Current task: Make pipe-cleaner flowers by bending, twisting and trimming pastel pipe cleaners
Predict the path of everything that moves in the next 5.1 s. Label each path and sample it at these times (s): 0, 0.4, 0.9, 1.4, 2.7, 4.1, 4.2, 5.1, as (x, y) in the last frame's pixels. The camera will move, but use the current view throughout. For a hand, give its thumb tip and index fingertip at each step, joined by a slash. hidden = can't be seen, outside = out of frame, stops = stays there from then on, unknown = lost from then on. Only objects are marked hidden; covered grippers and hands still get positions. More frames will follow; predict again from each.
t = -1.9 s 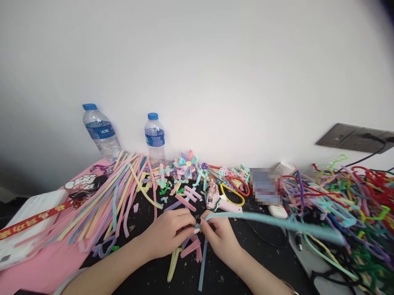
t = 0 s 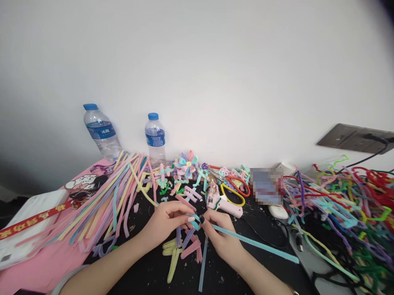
light blue pipe cleaner: (237, 237) (237, 236) (234, 234) (227, 235) (208, 222) (211, 220) stops
left hand: (194, 218)/(195, 216) (193, 214)/(192, 216) (191, 211)/(191, 213) (191, 206)/(192, 206) (200, 232)/(191, 237) (194, 223)/(191, 232) (195, 224)/(192, 232) (197, 226)/(197, 228)

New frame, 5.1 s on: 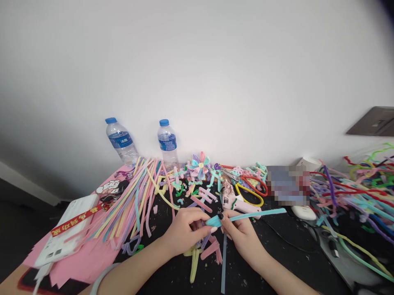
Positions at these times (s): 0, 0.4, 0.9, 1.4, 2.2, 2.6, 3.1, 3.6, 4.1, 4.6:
light blue pipe cleaner: (227, 220) (221, 226) (218, 229) (216, 231) (215, 222) (215, 223) (215, 221) (212, 211) (206, 213) (204, 215)
left hand: (214, 228)/(214, 229) (216, 233)/(211, 243) (216, 237)/(213, 240) (215, 237)/(204, 245) (212, 226)/(212, 221) (210, 220)/(208, 222) (209, 221)/(211, 215) (208, 213)/(206, 202) (206, 206)/(207, 215) (208, 211)/(204, 222)
right hand: (220, 215)/(225, 232) (216, 222)/(223, 239) (218, 221)/(226, 239) (217, 222)/(220, 232) (220, 217)/(225, 228) (218, 219)/(223, 231) (221, 216)/(225, 231) (225, 212)/(227, 229) (219, 220)/(224, 236) (217, 225)/(223, 240)

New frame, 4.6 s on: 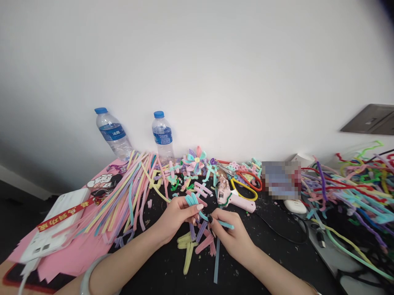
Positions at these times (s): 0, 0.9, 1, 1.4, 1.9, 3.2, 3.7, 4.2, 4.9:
light blue pipe cleaner: (199, 209) (206, 239) (207, 232) (213, 212) (211, 212) (210, 229) (208, 230) stops
left hand: (203, 205)/(199, 215) (211, 259)/(203, 260) (213, 248)/(207, 249) (208, 224)/(209, 228) (208, 220)/(207, 228) (214, 230)/(203, 239) (212, 224)/(201, 235) (212, 225)/(204, 236) (212, 236)/(205, 240)
right hand: (212, 218)/(217, 233) (204, 230)/(212, 245) (209, 220)/(216, 237) (218, 208)/(223, 224) (217, 207)/(220, 223) (210, 218)/(214, 233) (211, 218)/(215, 232) (211, 220)/(214, 231) (210, 218)/(215, 229)

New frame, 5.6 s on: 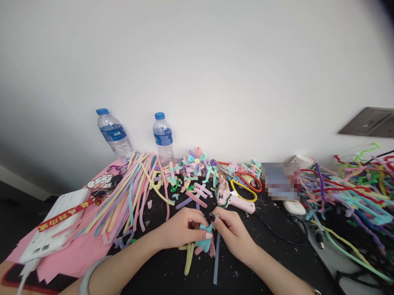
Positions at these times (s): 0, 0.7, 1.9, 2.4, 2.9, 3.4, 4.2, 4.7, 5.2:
light blue pipe cleaner: (205, 237) (201, 233) (204, 220) (205, 218) (203, 218) (203, 209) (200, 193) (199, 193) (197, 188)
scissors with red and yellow handles: (240, 184) (240, 184) (240, 184) (240, 184) (240, 184) (240, 184) (240, 184) (239, 179) (252, 179)
left hand: (213, 237)/(208, 239) (210, 225)/(202, 235) (205, 213)/(202, 213) (205, 210)/(201, 211) (203, 210)/(203, 213) (204, 209)/(206, 205) (195, 195)/(194, 195) (195, 195)/(192, 198) (192, 192)/(192, 193)
right hand: (211, 216)/(216, 230) (213, 215)/(214, 225) (212, 213)/(208, 224) (213, 213)/(206, 214) (211, 216)/(207, 218) (211, 213)/(209, 214) (234, 197)/(228, 188) (252, 190)/(245, 179) (246, 186)/(248, 184)

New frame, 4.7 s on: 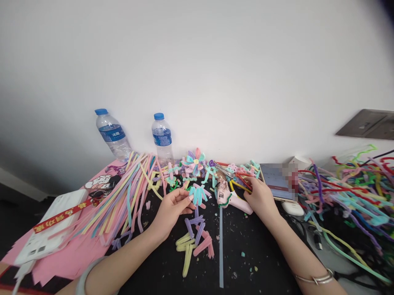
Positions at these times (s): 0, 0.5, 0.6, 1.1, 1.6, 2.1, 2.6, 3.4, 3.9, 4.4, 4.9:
light blue pipe cleaner: (198, 193) (196, 188) (195, 188) (191, 184) (193, 188) (192, 191) (190, 192) (192, 192) (193, 197) (188, 184) (189, 188)
scissors with red and yellow handles: (238, 180) (251, 180) (253, 183) (233, 217) (232, 217) (229, 218) (228, 220) (230, 210) (235, 205) (229, 220) (227, 220)
left hand: (194, 195)/(191, 198) (191, 192)/(191, 194) (191, 192)/(191, 193) (190, 191)/(188, 193) (192, 195)/(190, 197) (190, 199)/(190, 200) (189, 197)/(186, 204) (191, 197)/(190, 201) (191, 201)/(195, 201) (188, 189)/(186, 190) (190, 193)/(186, 193)
right hand: (251, 190)/(244, 180) (245, 187)/(247, 185) (242, 186)/(245, 193) (237, 215)/(227, 235) (233, 217)/(228, 236) (231, 219)/(224, 233) (219, 221)/(230, 234) (224, 201)/(227, 224) (231, 194)/(231, 216) (228, 216)/(229, 241) (225, 212)/(226, 240)

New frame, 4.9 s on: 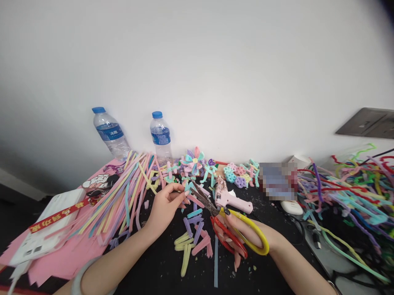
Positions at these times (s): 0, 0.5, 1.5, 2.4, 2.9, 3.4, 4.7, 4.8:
light blue pipe cleaner: (187, 188) (189, 190) (188, 190) (190, 191) (196, 199) (188, 187) stops
scissors with red and yellow handles: (225, 220) (224, 219) (224, 220) (227, 214) (232, 205) (229, 208) (224, 221) (224, 222)
left hand: (188, 192)/(185, 192) (189, 194)/(185, 197) (185, 195)/(185, 201) (190, 196)/(189, 200) (188, 202)/(198, 198) (189, 192)/(188, 193) (189, 193)/(185, 199) (190, 192)/(185, 198)
right hand: (224, 212)/(224, 239) (223, 211)/(224, 237) (219, 213)/(224, 238) (221, 205)/(226, 228) (229, 197)/(229, 218) (232, 204)/(221, 221) (221, 212)/(223, 239) (221, 212)/(224, 239)

